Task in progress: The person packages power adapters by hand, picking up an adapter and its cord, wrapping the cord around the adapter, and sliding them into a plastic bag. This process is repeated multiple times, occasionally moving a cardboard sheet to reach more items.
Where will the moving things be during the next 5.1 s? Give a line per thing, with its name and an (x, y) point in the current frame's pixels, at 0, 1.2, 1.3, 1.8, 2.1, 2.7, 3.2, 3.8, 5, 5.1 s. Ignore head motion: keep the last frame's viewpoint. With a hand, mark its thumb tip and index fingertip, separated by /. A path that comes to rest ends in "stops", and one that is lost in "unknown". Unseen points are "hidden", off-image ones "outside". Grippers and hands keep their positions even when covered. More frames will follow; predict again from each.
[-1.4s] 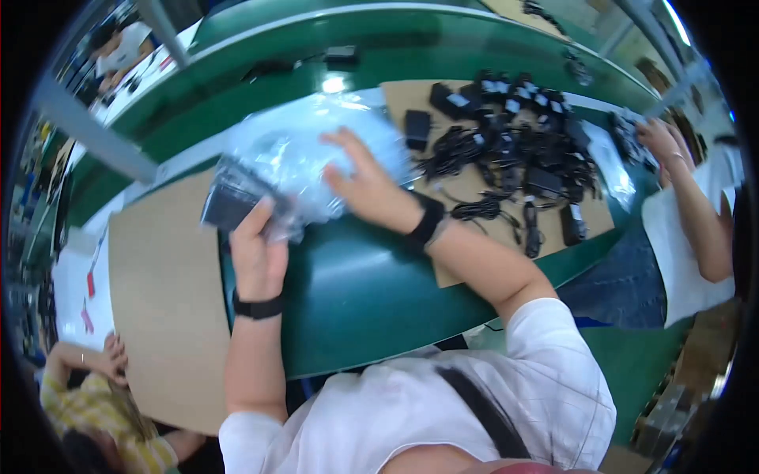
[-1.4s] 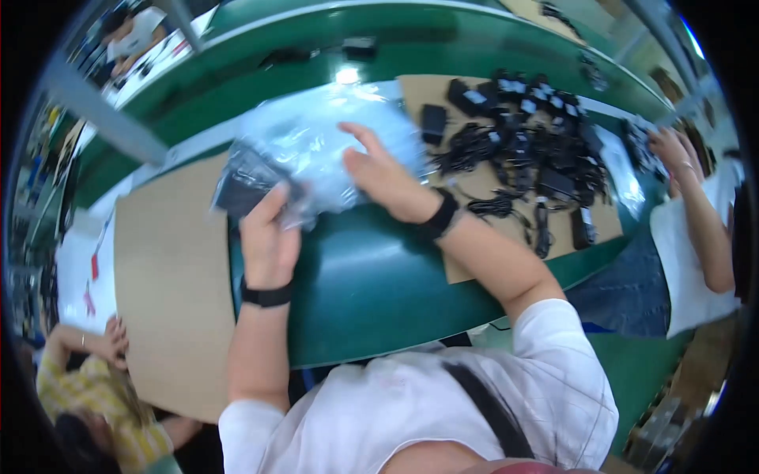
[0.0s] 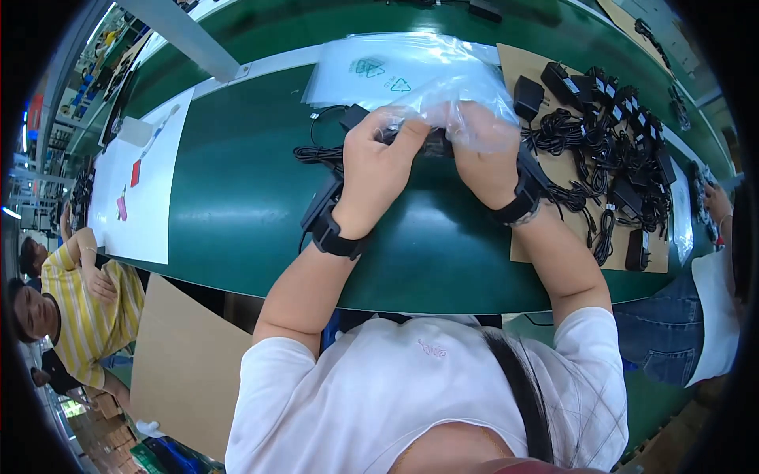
black power adapter with cord: (429, 133) (353, 77) (363, 36) outside stops
clear plastic bag: (457, 116) (353, 73) (361, 33) outside stops
black power adapter with cord: (484, 9) (484, 9) (484, 9) (514, 17) outside (220, 132) (335, 133) (328, 140) (549, 44) (575, 47)
black power adapter with cord: (355, 118) (355, 118) (355, 118) (355, 118) (355, 118) (355, 118) (355, 118) (355, 118) (373, 134) (370, 139)
left hand: (420, 118)/(421, 123) (302, 84)/(302, 80) (288, 100)/(278, 92) (293, 121)/(287, 122) (296, 114)/(304, 121) (212, 105)/(231, 96) (363, 131)/(351, 118) (375, 153)/(344, 126) (379, 166)/(371, 111) (376, 163)/(367, 118)
right hand: (446, 117)/(440, 112) (366, 52)/(355, 55) (366, 24)/(356, 24) outside outside (388, 125)/(368, 131) (378, 135)/(385, 85) (365, 166)/(368, 90) (554, 58)/(547, 45) (600, 64)/(578, 51)

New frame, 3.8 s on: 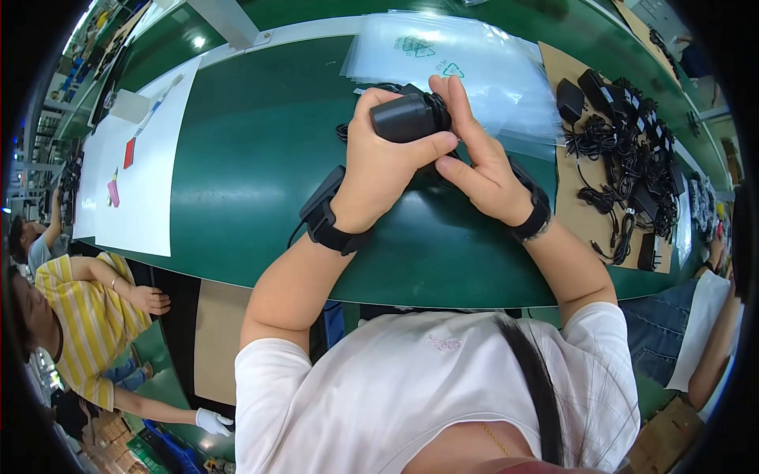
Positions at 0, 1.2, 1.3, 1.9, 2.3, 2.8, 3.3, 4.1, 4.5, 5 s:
black power adapter with cord: (406, 118) (616, 65) (633, 71) (690, 128) (690, 129) (564, 65) (507, 125) (516, 78) (479, 99) (464, 92)
clear plastic bag: hidden hidden hidden hidden (493, 99) (486, 137) (487, 151) (526, 65) (516, 94) (496, 113)
black power adapter with cord: (410, 91) (435, 117) (431, 122) (407, 38) (395, 35) stops
left hand: (458, 141)/(416, 105) (431, 151)/(428, 93) (428, 148)/(422, 99) (424, 59)/(416, 27) (482, 116)/(465, 110) (499, 132)/(463, 133) (492, 88)/(473, 106) (543, 166)/(557, 150) (542, 199)/(559, 201) (476, 96)/(478, 92)
right hand: (445, 153)/(457, 71) (646, 94)/(632, 75) (673, 108)/(654, 87) unknown

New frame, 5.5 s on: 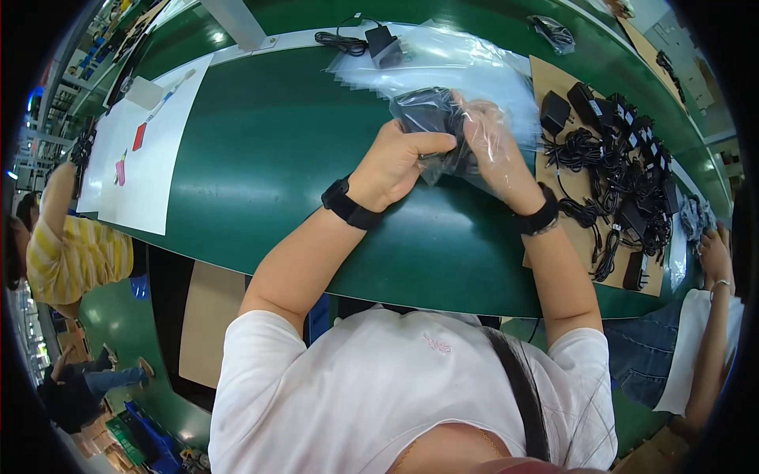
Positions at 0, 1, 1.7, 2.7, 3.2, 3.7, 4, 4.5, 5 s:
black power adapter with cord: (427, 115) (473, 65) (392, 102) (436, 132) (434, 147) (526, 29) (542, 35) stops
clear plastic bag: (457, 133) (500, 76) (442, 80) (441, 126) (434, 142) (526, 29) (542, 35) stops
black power adapter with cord: (382, 45) (382, 45) (382, 45) (382, 45) (382, 45) (382, 45) (382, 45) (421, 55) (418, 67)
stack of clear plastic bags: (433, 65) (433, 65) (433, 65) (433, 65) (433, 65) (433, 65) (433, 65) (460, 87) (435, 91)
left hand: (452, 136)/(455, 113) (455, 120)/(439, 94) (431, 113)/(420, 78) (424, 100)/(423, 98) (396, 77)/(376, 91) (332, 87)/(324, 90) (316, 82)/(303, 74) (413, 53)/(373, 34) (405, 62)/(371, 45)
right hand: (463, 124)/(457, 98) (527, 102)/(525, 76) (484, 127)/(457, 92) (465, 122)/(449, 116) (444, 116)/(426, 91) (509, 20)/(508, 8) (504, 43)/(503, 33) (513, 89)/(520, 68) (471, 69)/(474, 62)

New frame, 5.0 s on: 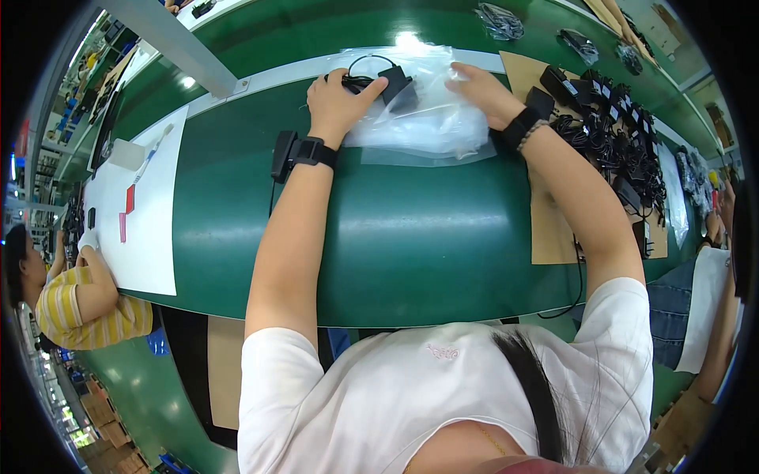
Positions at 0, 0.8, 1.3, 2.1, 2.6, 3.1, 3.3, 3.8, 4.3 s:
black power adapter with cord: (395, 87) (357, 100) stops
stack of clear plastic bags: (417, 109) (398, 111) (384, 110) stops
black power adapter with cord: (540, 103) (540, 103) (547, 90) (458, 136) (383, 124) (427, 175) (430, 174) (430, 180) (409, 203)
left hand: (382, 85)/(344, 73) (344, 87)/(321, 67) unknown
right hand: (447, 79)/(448, 70) (540, 82)/(541, 60) (550, 103)/(554, 82) (494, 181)/(501, 157) (476, 138)/(467, 115) (464, 169)/(458, 124) (472, 176)/(480, 117) (462, 180)/(484, 113) (457, 168)/(432, 182)

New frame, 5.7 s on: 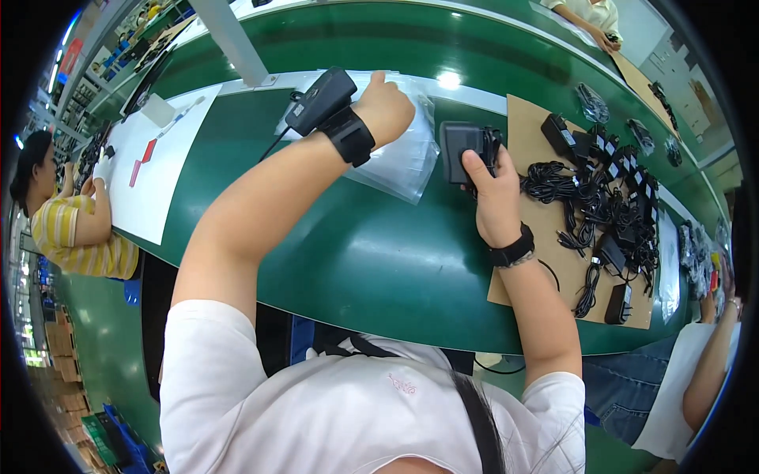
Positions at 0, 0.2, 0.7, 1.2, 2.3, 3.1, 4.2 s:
black power adapter with cord: (464, 152) (472, 150) (453, 166) (445, 176) (434, 156) (419, 162) (377, 143)
clear plastic bag: hidden (405, 151) (414, 179) (418, 120) (431, 136) (448, 172) (427, 136)
left hand: (395, 114)/(400, 109) (402, 142)/(389, 138) (419, 159)/(389, 181) (447, 198)/(412, 196) (443, 214)/(426, 211) (409, 156)/(423, 154) (371, 142)/(374, 118)
right hand: (475, 149)/(477, 140) (495, 147)/(488, 142) (447, 177)/(478, 138) (423, 181)/(426, 167) (434, 156)/(427, 146) (414, 172)/(422, 141) (454, 147)/(421, 131)

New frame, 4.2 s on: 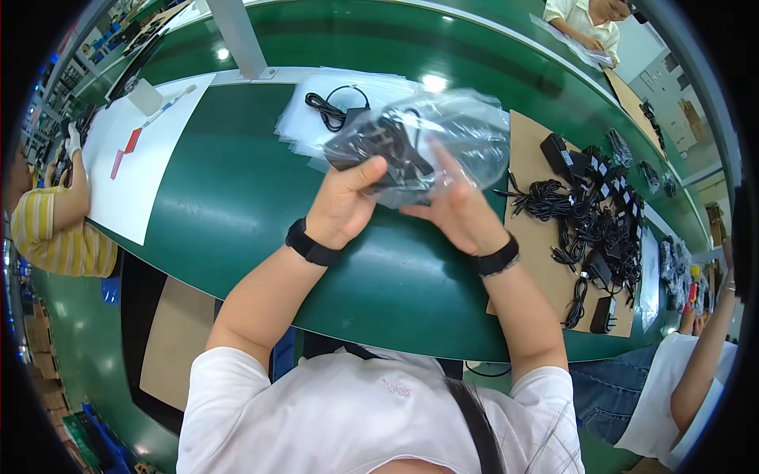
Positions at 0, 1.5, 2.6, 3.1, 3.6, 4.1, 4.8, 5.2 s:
black power adapter with cord: (370, 150) (411, 199) (493, 75) stops
clear plastic bag: (421, 145) (417, 184) (493, 75) stops
black power adapter with cord: (557, 155) (557, 155) (551, 149) (640, 111) (376, 60) (402, 167) (377, 168) (413, 209)
left hand: (380, 156)/(380, 129) (385, 152)/(387, 167) (359, 161)/(356, 156) (458, 167)/(451, 132) (340, 18)/(372, 16) (420, 156)/(421, 151) (409, 180)/(393, 159) (438, 231)/(428, 188)
right hand: (466, 167)/(425, 144) (437, 165)/(416, 155) (545, 147)/(551, 107) (657, 116)/(651, 83) (422, 212)/(415, 159) (434, 179)/(435, 152) (414, 217)/(411, 182) (436, 211)/(418, 200)

